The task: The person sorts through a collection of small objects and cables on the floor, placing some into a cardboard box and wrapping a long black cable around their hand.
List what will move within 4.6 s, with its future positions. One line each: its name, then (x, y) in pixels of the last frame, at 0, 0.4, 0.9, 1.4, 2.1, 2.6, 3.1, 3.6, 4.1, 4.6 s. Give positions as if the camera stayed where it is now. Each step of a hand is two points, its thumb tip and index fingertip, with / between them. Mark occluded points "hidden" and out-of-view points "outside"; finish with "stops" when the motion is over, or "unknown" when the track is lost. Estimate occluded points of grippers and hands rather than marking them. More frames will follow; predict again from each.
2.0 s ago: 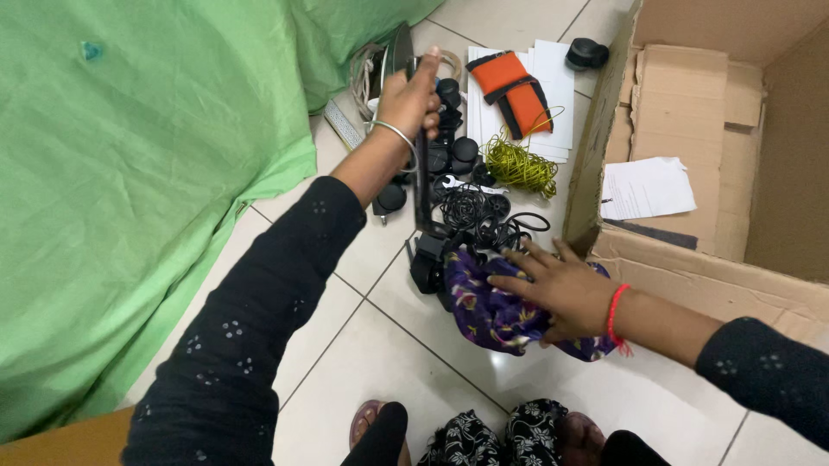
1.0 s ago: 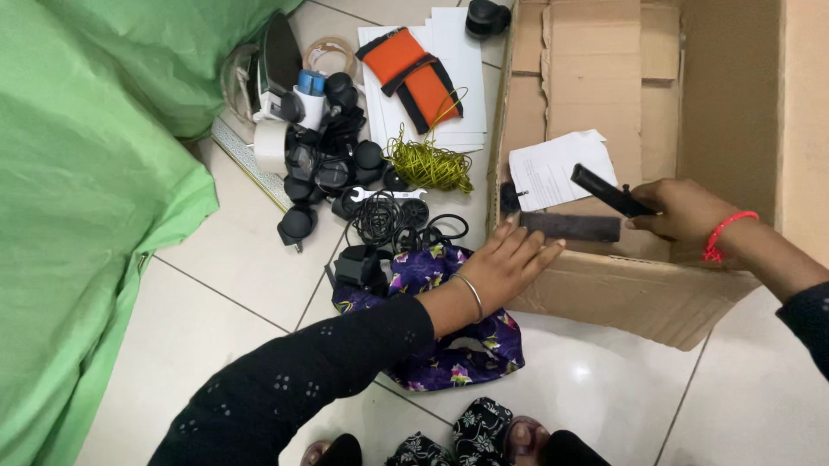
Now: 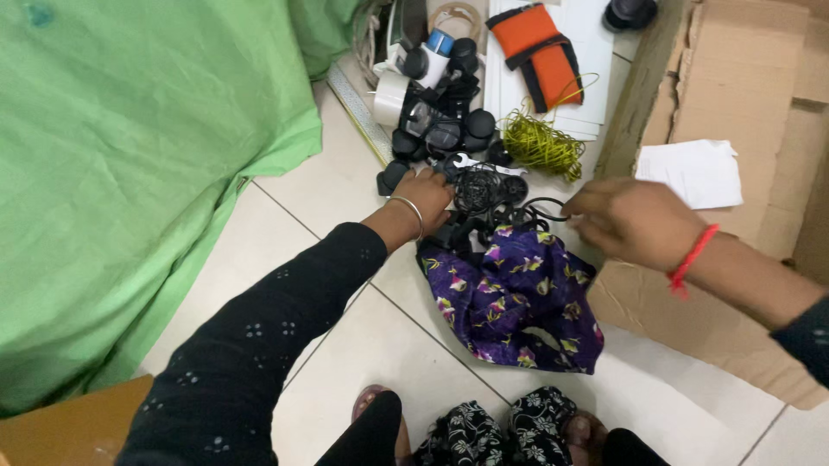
purple floral cloth: (516, 298) (499, 322) (512, 332) (639, 213) (264, 154) (477, 216) (426, 206) (363, 287) (416, 285) (445, 248)
black strap with camera mount: (451, 230) (464, 241) (446, 225) (452, 137) (312, 250) (404, 220) (338, 236) (253, 236) (323, 252) (407, 47)
left hand: (445, 217)/(446, 198) (452, 247)/(429, 227) (444, 206)/(443, 207) (443, 154)/(443, 104) (283, 176)/(280, 133) (390, 195)/(411, 161) (345, 225)/(358, 222) (246, 200)/(215, 178) (326, 208)/(275, 153) (421, 181)/(417, 128)
right hand: (582, 231)/(575, 216) (527, 340)/(477, 288) (567, 333)/(538, 314) (742, 92)/(715, 68) (286, 259)/(253, 161) (404, 52)/(425, 103) (351, 101)/(355, 74) (329, 240)/(260, 188) (373, 202)/(381, 180) outside

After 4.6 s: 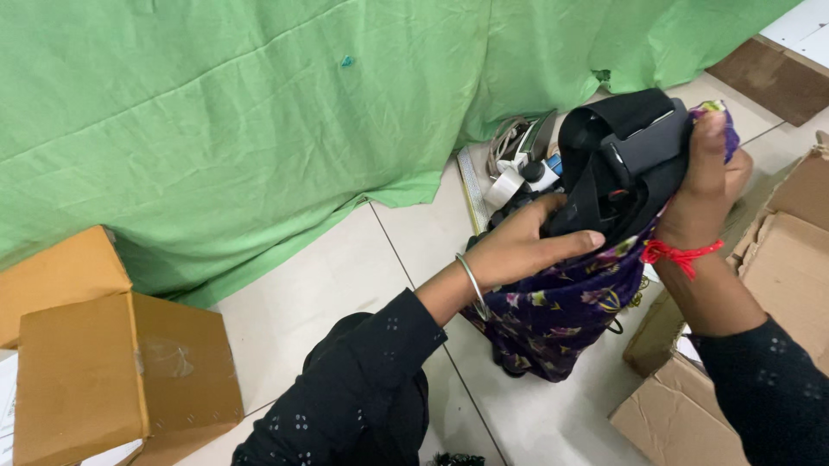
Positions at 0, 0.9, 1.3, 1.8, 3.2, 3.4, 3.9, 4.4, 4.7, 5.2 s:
purple floral cloth: (570, 298) (565, 254) (537, 297) (546, 306) (513, 296) (510, 305) (531, 300) (537, 296) (573, 278) (619, 209)
black strap with camera mount: (619, 166) (528, 164) (533, 210) (549, 239) (513, 211) (523, 218) (532, 223) (555, 191) (534, 238) (510, 203)
left hand: (598, 240)/(589, 212) (522, 176)/(554, 221) (548, 238)/(503, 264) (575, 251)/(563, 177) (501, 170)/(504, 195) (511, 167)/(515, 196) (514, 179)/(527, 204) (567, 221)/(542, 171) (540, 179)/(528, 208) (504, 160)/(490, 188)
right hand: (714, 126)/(670, 137) (645, 156)/(609, 151) (580, 186)/(601, 212) (557, 204)/(582, 211) (558, 249)/(526, 209) (551, 244)/(528, 209) (544, 215)/(538, 179) (582, 185)/(597, 186) (601, 186)/(591, 205) (789, 111)/(754, 90)

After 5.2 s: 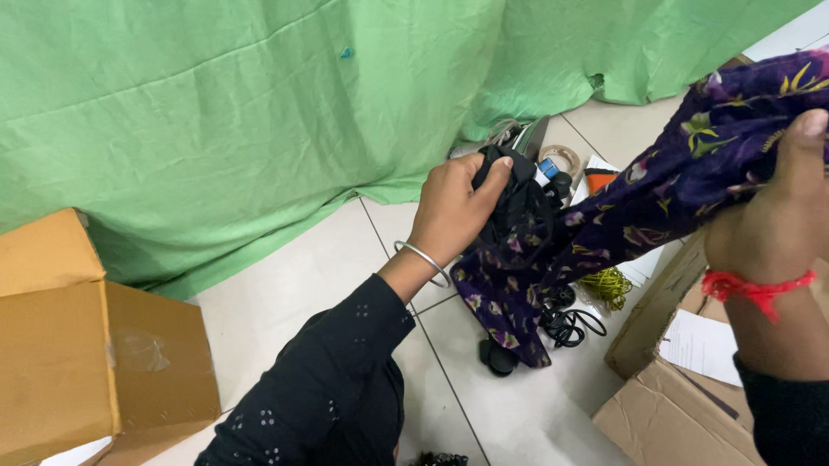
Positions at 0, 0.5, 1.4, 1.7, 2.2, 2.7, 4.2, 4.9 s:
purple floral cloth: (622, 214) (510, 289) (498, 258) (541, 289) (538, 295) (548, 251) (525, 288) (547, 333)
black strap with camera mount: (513, 205) (493, 190) (651, 192) (650, 221) (537, 192) (503, 186) (527, 161) (579, 180)
left hand: (508, 161)/(492, 189) (468, 135)/(500, 150) (656, 329)/(669, 265) (588, 215)/(580, 144) (507, 179)/(506, 148) (484, 150)/(507, 170) (542, 181)/(537, 173) (559, 173)/(573, 135)
right hand: (795, 121)/(760, 99) (518, 246)/(528, 183) (615, 195)/(586, 185) (629, 188)/(599, 183) (615, 190)/(594, 199) (611, 171)/(595, 141) (551, 230)/(565, 205) (587, 353)/(586, 283)

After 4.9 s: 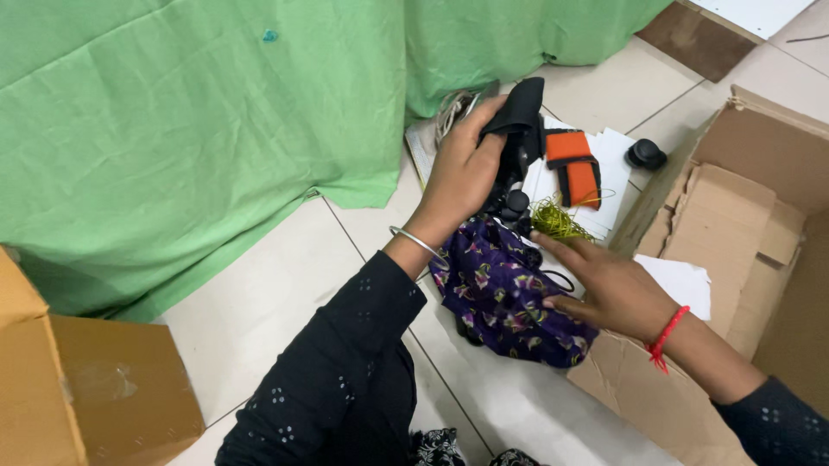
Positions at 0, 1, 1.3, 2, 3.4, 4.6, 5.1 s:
purple floral cloth: (508, 295) (508, 295) (508, 295) (505, 289) (503, 259) (481, 284) (487, 323)
black strap with camera mount: (516, 136) (740, 324) (723, 351) stops
left hand: (495, 131)/(504, 92) (698, 327)/(683, 290) (667, 251)/(653, 234) (468, 310)/(453, 289) (470, 292)/(482, 291) (478, 280)/(471, 279) (489, 284)/(485, 271)
right hand: (550, 306)/(543, 240) (744, 336)/(756, 313) (749, 314)/(774, 296) (494, 325)/(486, 258) (495, 295)/(508, 271) (482, 272)/(490, 255) (492, 290)/(486, 277)

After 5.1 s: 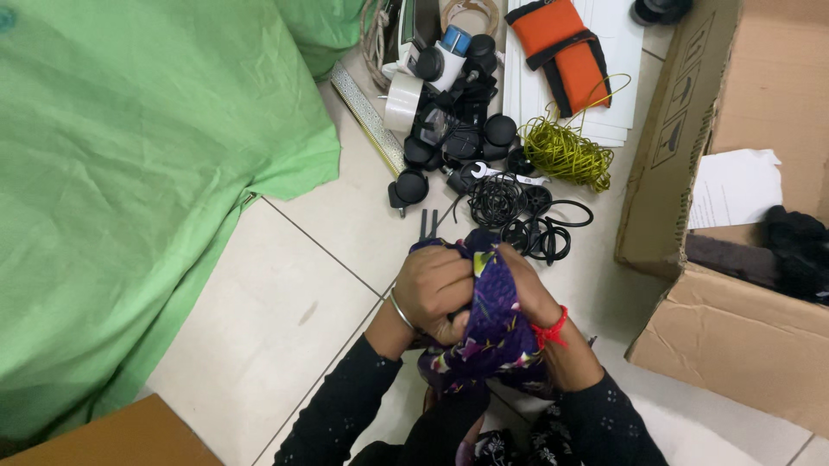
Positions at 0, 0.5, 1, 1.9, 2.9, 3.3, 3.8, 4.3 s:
purple floral cloth: (492, 317) (523, 307) (600, 301) (513, 290) (494, 294) (484, 283) (484, 295) (500, 276)
black caster wheel: hidden (496, 256) (449, 247) (478, 289) (454, 289) (476, 307) (486, 303) (519, 309)
left hand: (475, 309)/(466, 286) (482, 257)/(501, 239) (422, 236)/(453, 220) (501, 294)/(486, 267) (469, 279)/(456, 273) (503, 320)/(467, 304) (511, 312)/(479, 297) (533, 333)/(506, 318)
right hand: (487, 271)/(476, 255) (542, 253)/(526, 248) (660, 250)/(626, 246) (525, 270)/(518, 266) (490, 279)/(485, 265) (503, 291)/(485, 278) (520, 272)/(497, 270) (552, 259)/(558, 257)

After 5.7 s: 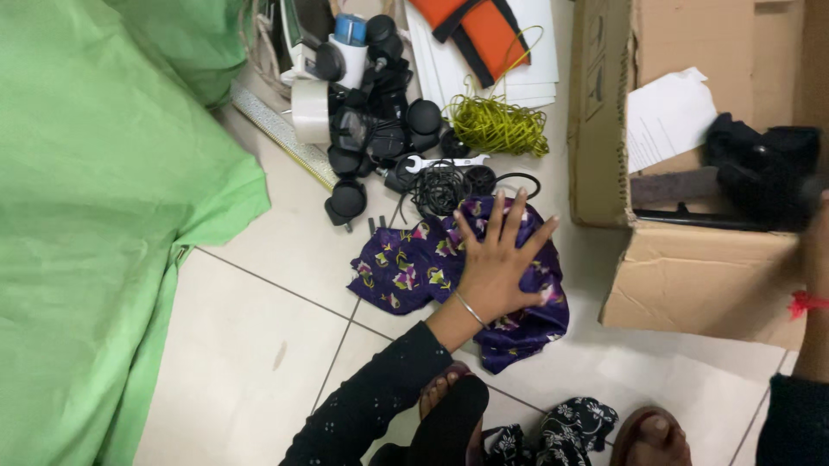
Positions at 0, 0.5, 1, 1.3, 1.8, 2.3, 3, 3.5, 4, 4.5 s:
purple floral cloth: (460, 274) (401, 306) (376, 308) (376, 308) (376, 308) (376, 308) (435, 288) (415, 309) (487, 275) (417, 305)
black power cable with plug: (516, 188) (516, 188) (485, 215) (521, 214) (450, 242) (436, 221) (365, 240) (430, 228) (368, 249) (411, 225)
left hand: (547, 302)/(558, 219) (368, 304)/(366, 276) (379, 317)/(373, 269) (410, 328)/(412, 266) (424, 261)/(421, 232) (297, 250)/(290, 226) (354, 268)/(331, 235) (413, 301)/(413, 277) (372, 277)/(346, 251) (357, 234)/(349, 231)

